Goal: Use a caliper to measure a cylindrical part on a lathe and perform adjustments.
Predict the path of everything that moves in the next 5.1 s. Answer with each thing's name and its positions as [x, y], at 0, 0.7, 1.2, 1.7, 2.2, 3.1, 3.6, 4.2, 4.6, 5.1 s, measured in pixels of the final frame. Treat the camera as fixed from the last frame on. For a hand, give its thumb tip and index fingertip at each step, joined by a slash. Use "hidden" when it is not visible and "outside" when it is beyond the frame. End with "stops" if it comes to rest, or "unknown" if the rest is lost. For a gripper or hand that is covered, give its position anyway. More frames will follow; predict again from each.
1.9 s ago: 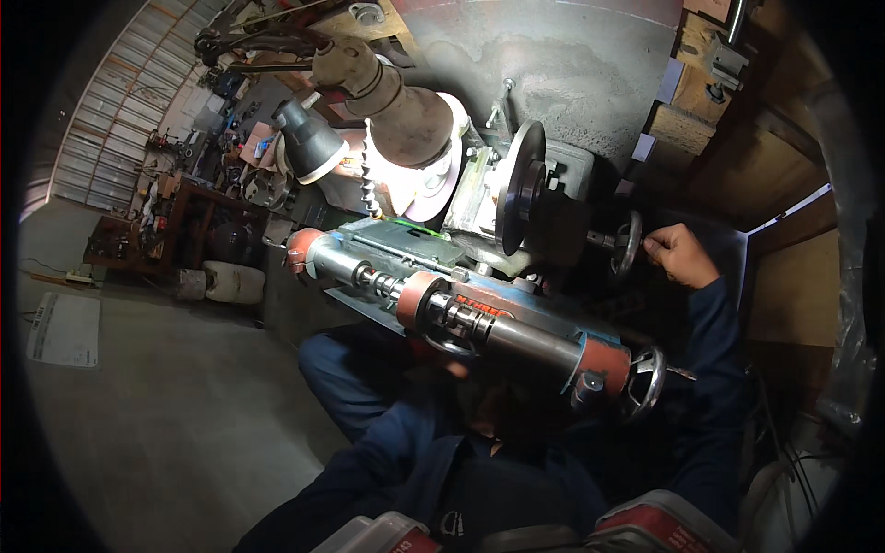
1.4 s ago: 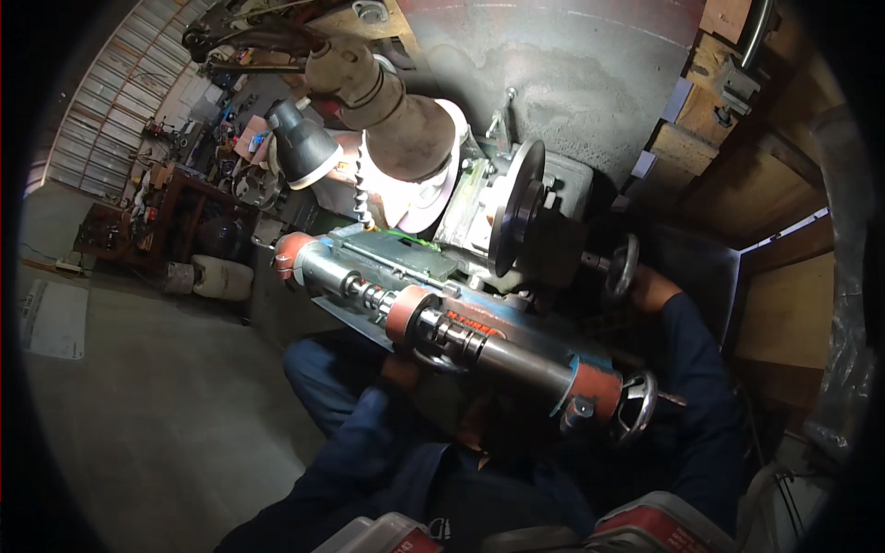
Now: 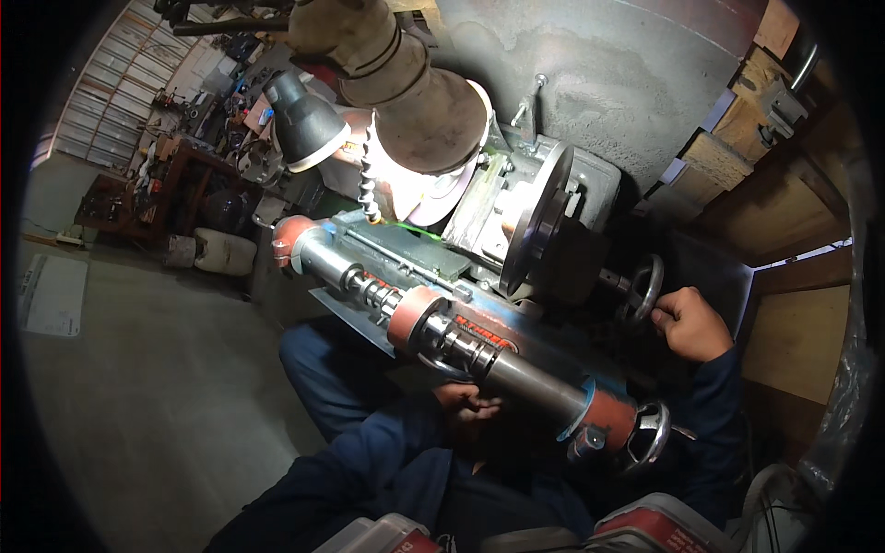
left hand: [468, 408]/[467, 404] [416, 355]/[422, 326] [430, 373]/[466, 337] [481, 373]/[499, 329] [448, 377]/[476, 337] [449, 378]/[487, 335] [470, 379]/[495, 339] [457, 370]/[488, 325] [460, 377]/[495, 336] [451, 375]/[486, 339]
right hand: [658, 313]/[662, 319] [635, 333]/[630, 316] [665, 282]/[662, 273] [659, 295]/[655, 284] [666, 294]/[664, 294] [646, 339]/[653, 329] [653, 295]/[646, 291] [648, 345]/[655, 335] [659, 284]/[657, 280] [667, 285]/[664, 275]

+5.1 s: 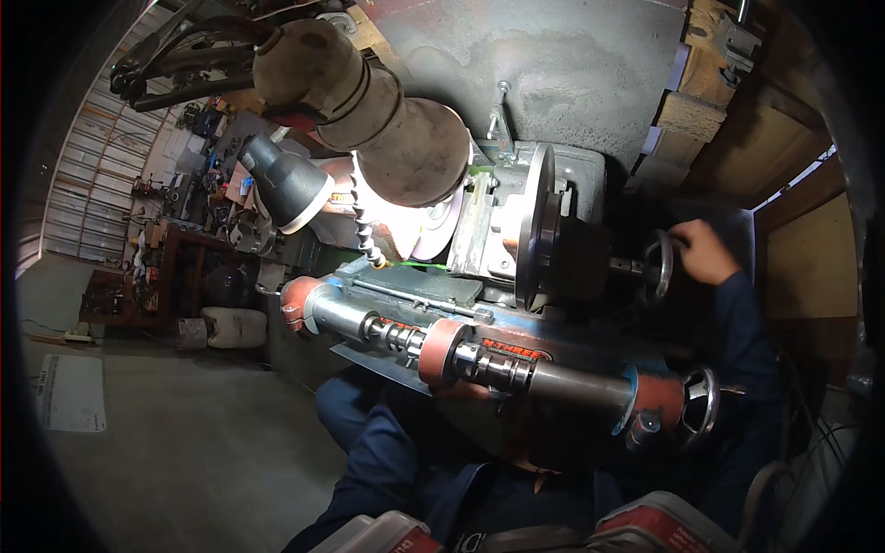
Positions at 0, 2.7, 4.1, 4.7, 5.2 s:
chrome feed handwheel: [657, 267] [661, 266] [676, 258] [647, 263] [647, 263]
chrome crank handwheel: hidden hidden [428, 419] [477, 379] [494, 392]
left hand: [490, 399]/[516, 355] [487, 398]/[510, 350] [515, 381]/[517, 387] [494, 369]/[492, 367] [532, 391]/[537, 382]
right hand: [676, 253]/[671, 244] [669, 259]/[666, 256] [688, 255]/[685, 246] [730, 278]/[736, 254] [711, 399]/[760, 372]

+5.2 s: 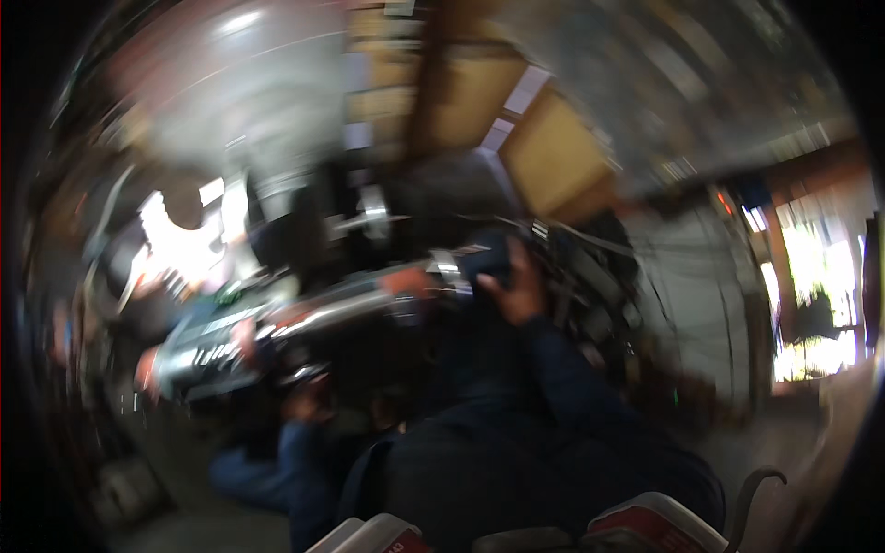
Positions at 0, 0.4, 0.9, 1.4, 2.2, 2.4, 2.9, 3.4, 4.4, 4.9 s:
stained white rag: hidden [594, 359] [600, 335] [334, 349] [243, 276] [229, 280] [247, 271] [253, 269] [263, 276] [262, 285]
large dark metal disc: [249, 221] [249, 221] [249, 221] [249, 221] [249, 221] [271, 213] [281, 217] [268, 226] [269, 234] [259, 237]
left hand: [352, 377]/[352, 369] [338, 403]/[322, 396] [393, 393]/[381, 370] [329, 360]/[315, 352] [249, 258]/[257, 248] [235, 258]/[245, 230] [248, 258]/[259, 230] [248, 263]/[259, 239] [247, 271]/[259, 247] [233, 280]/[248, 252]
right hand: [481, 281]/[512, 237] [534, 289]/[558, 278] [617, 320]/[614, 325] [478, 296]/[475, 271] [288, 216]/[286, 209] [278, 189]/[288, 208] [283, 214]/[284, 203] [266, 190]/[260, 225] [264, 186]/[259, 232] [258, 195]/[250, 249]

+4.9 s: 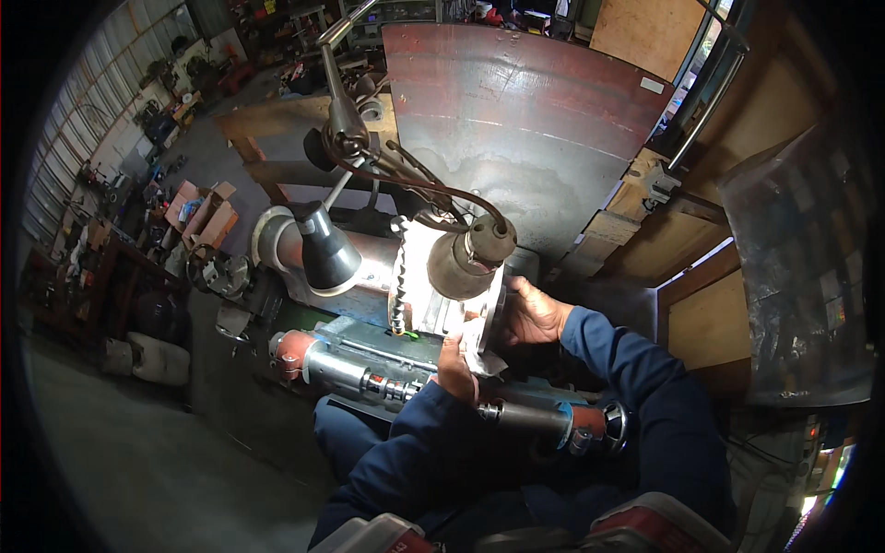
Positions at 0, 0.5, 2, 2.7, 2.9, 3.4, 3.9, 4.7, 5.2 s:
stained white rag: [477, 347] [476, 348] [479, 350] [526, 366] [593, 384] [643, 370] [668, 410] [604, 435] [460, 307]
left hand: [455, 328]/[478, 314] [450, 332]/[473, 318] [457, 329]/[480, 313] [512, 409]/[514, 329] [571, 418]/[594, 340] [635, 374]/[648, 323] [652, 413]/[674, 368] [568, 423]/[588, 415] [489, 338]/[473, 329]
right hand: [510, 273]/[474, 308] [502, 278]/[471, 306] [505, 310]/[502, 279] [606, 328]/[621, 282] [741, 386]/[779, 344] [693, 426]/[714, 399] [697, 413]/[688, 388] [638, 413]/[611, 401] [514, 317]/[493, 304]

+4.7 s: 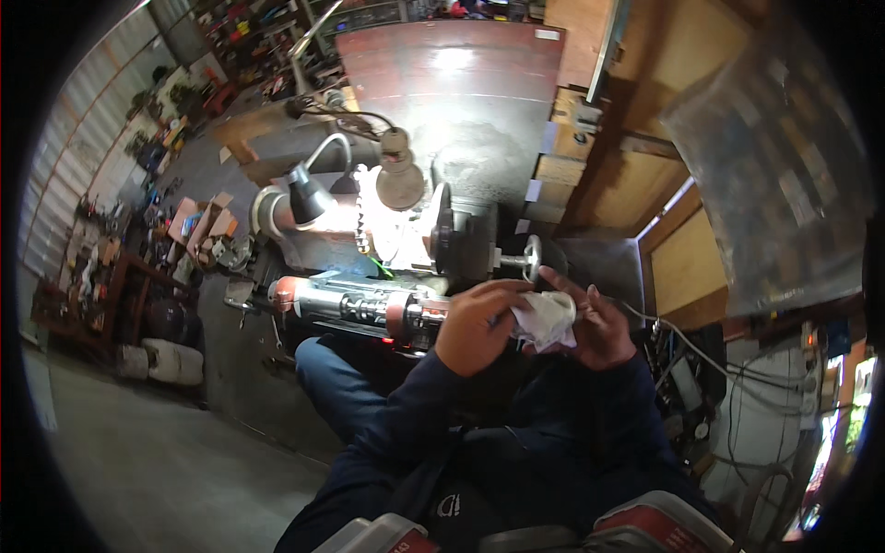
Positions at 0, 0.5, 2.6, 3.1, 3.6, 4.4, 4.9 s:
stained white rag: [545, 318] [417, 238] hidden hidden hidden hidden hidden
left hand: [507, 308]/[523, 297] [446, 264]/[433, 260] [402, 241]/[390, 245] [410, 247]/[401, 245] [412, 250]/[400, 239] [284, 352]/[270, 335] [292, 283]/[290, 277]
right hand: [573, 293]/[546, 286] [461, 238]/[440, 228] [409, 210]/[401, 193] [407, 183]/[403, 176] [413, 205]/[407, 193] [701, 403]/[711, 404] [558, 332]/[591, 296]

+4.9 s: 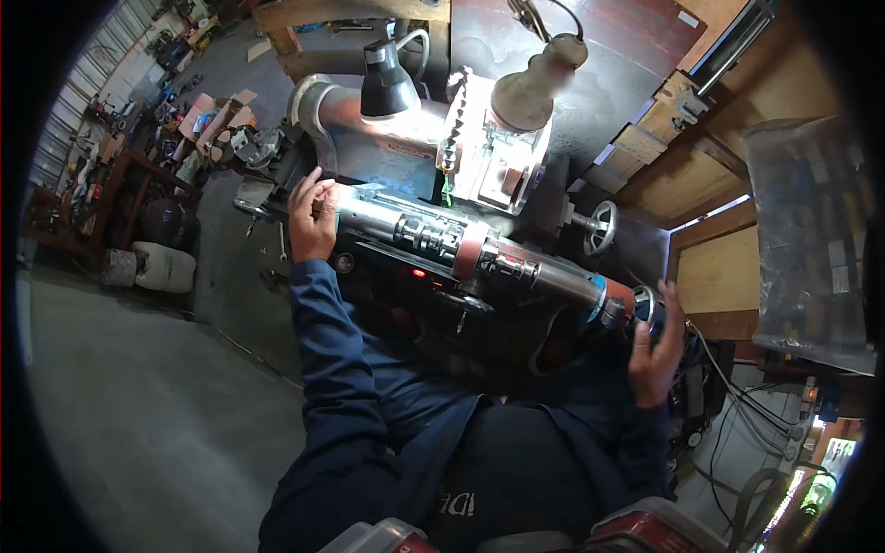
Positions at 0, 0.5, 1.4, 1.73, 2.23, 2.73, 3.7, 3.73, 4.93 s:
steel and orange carriage holding a camshaft: [472, 250] [479, 229] [484, 228] [488, 240] [487, 233] [480, 229] [488, 231] [484, 233] [498, 220]
left hand: [330, 193]/[327, 185] [342, 163]/[342, 160] [312, 148]/[340, 151] [307, 143]/[342, 154] [311, 134]/[342, 147] [353, 160]/[346, 166] [354, 151]/[349, 158] [354, 152]/[348, 159] [345, 139]/[356, 148]
right hand: [632, 316]/[665, 287] [612, 266]/[621, 252] [600, 289]/[599, 252] [598, 288]/[597, 252] [599, 286]/[598, 250] [611, 282]/[607, 242] [614, 239]/[608, 237] [608, 254]/[603, 248] [665, 257]/[660, 248]

